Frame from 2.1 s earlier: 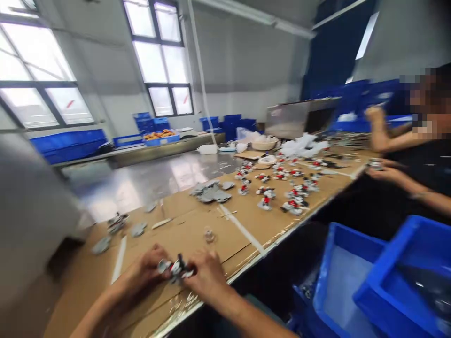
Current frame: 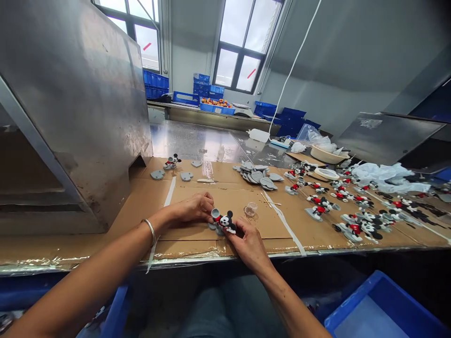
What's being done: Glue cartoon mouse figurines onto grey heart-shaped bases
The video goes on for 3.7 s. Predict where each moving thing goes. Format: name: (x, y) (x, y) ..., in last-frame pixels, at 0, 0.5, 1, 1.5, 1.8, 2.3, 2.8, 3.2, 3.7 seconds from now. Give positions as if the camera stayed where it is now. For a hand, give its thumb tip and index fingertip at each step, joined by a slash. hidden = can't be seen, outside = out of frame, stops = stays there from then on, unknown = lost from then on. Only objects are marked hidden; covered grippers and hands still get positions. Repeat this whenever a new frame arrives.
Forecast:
cartoon mouse figurine with grey base: (221, 222) (221, 221) (222, 222) (222, 225) (218, 223) (218, 221) (231, 238) (240, 255) (245, 264)
left hand: (218, 220)/(210, 223) (218, 222)/(210, 223) (217, 221)/(205, 222) (218, 220)/(211, 227) (219, 219)/(214, 227) (215, 218)/(219, 221) (210, 229)/(220, 213) (223, 246)/(227, 233) (234, 249)/(231, 244)
right hand: (226, 227)/(228, 234) (226, 227)/(228, 233) (226, 229)/(227, 234) (226, 230)/(229, 235) (224, 232)/(228, 231) (227, 232)/(227, 227) (245, 234)/(247, 225) (261, 255)/(257, 248) (258, 267)/(259, 254)

